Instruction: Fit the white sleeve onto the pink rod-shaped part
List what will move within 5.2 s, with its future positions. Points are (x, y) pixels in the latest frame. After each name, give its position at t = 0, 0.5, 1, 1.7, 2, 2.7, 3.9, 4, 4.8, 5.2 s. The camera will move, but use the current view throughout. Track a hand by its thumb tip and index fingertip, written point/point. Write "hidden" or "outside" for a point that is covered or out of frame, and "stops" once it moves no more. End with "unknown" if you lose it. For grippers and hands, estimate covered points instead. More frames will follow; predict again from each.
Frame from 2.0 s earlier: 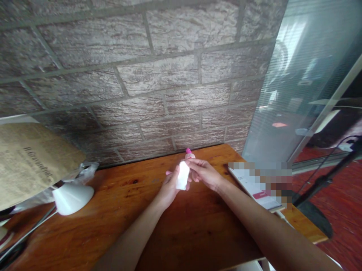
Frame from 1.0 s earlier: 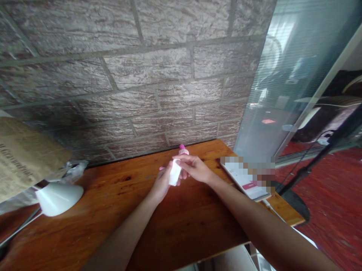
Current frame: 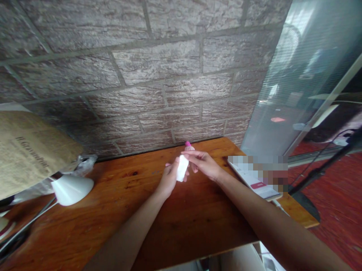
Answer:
left hand: (179, 159)/(188, 169) (181, 161)/(188, 174) (180, 161)/(187, 173) (181, 161)/(189, 173) (185, 163)/(191, 167) (180, 160)/(181, 159) (185, 163)/(185, 160) (185, 163)/(185, 160) (176, 158)/(180, 156) (171, 155)/(178, 154)
right hand: (186, 158)/(181, 155) (186, 161)/(181, 159) (185, 160)/(182, 159) (185, 158)/(183, 159) (185, 159)/(185, 163) (184, 160)/(181, 159) (183, 160)/(182, 159) (183, 159)/(182, 159) (178, 169)/(178, 172) (177, 168)/(178, 172)

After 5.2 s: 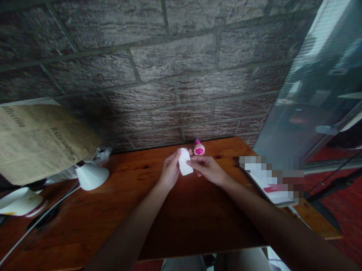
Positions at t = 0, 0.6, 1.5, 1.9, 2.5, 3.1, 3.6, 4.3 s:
left hand: (182, 151)/(188, 151) (181, 150)/(187, 150) (180, 152)/(187, 150) (181, 151)/(192, 150) (178, 149)/(190, 152) (174, 148)/(188, 158) (174, 149)/(190, 160) (170, 147)/(191, 154)

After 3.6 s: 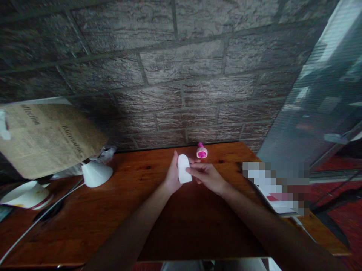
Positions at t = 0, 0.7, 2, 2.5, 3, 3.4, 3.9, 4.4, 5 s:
white sleeve: (184, 169) (183, 163) (185, 158) (187, 156) (185, 153) (187, 153) (191, 154) (194, 158) (193, 162)
left hand: (177, 149)/(193, 161) (172, 147)/(194, 156) (175, 148)/(192, 154) (188, 159)/(193, 153) (188, 156)/(186, 152) (187, 156)/(184, 153) (191, 158)/(188, 153) (194, 161)/(193, 155) (192, 158)/(192, 156)
right hand: (186, 169)/(186, 174) (186, 170)/(184, 174) (189, 164)/(187, 169) (193, 162)/(193, 166) (192, 162)/(190, 158) (193, 158)/(191, 157) (194, 157)/(192, 158) (199, 154)/(199, 162) (196, 157)/(193, 159)

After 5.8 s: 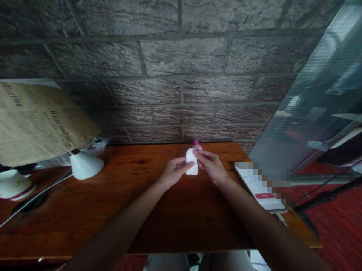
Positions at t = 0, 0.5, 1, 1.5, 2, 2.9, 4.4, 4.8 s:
white sleeve: (192, 161) (190, 161) (186, 165) (186, 164) (188, 164) (185, 169) (188, 163) (189, 163)
left hand: (195, 165)/(196, 164) (192, 159)/(196, 161) (186, 152)/(195, 164) (183, 150)/(193, 169) (181, 152)/(189, 174) (181, 153)/(192, 170) (187, 154)/(193, 156) (185, 153)/(196, 165)
right hand: (193, 152)/(193, 158) (196, 151)/(193, 152) (191, 155)/(189, 156) (191, 155)/(188, 155) (192, 154)/(189, 154) (189, 158)/(185, 158) (194, 154)/(191, 152) (193, 155)/(190, 154)

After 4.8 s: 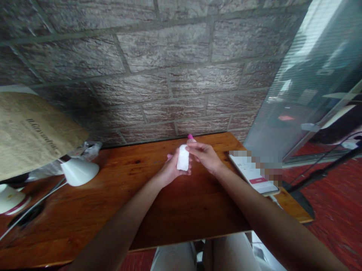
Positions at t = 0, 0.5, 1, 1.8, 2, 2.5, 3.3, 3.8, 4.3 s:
white sleeve: (183, 158) (183, 159) (183, 157) (188, 151) (188, 151) (187, 150) (186, 151) (189, 148) (188, 144)
left hand: (179, 149)/(192, 159) (178, 147)/(190, 160) (180, 148)/(192, 159) (195, 166)/(191, 156) (194, 164)/(191, 157) (192, 161)/(191, 157) (190, 157)/(191, 156) (191, 159)/(189, 150) (186, 155)/(184, 148)
right hand: (186, 149)/(184, 148) (186, 149)/(184, 148) (186, 149)/(184, 148) (190, 144)/(190, 142) (191, 142)/(191, 142) (190, 144)/(189, 143) (189, 145)/(189, 144) (192, 140)/(192, 142) (188, 146)/(188, 146)

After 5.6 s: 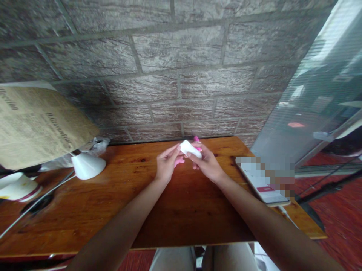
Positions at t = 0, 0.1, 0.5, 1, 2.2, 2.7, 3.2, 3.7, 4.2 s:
left hand: (181, 147)/(180, 143) (180, 147)/(180, 144) (181, 147)/(180, 143) (181, 148)/(181, 144) (175, 142)/(182, 144) (175, 143)/(184, 142) (176, 144)/(188, 143) (181, 147)/(182, 145) (181, 148)/(180, 145)

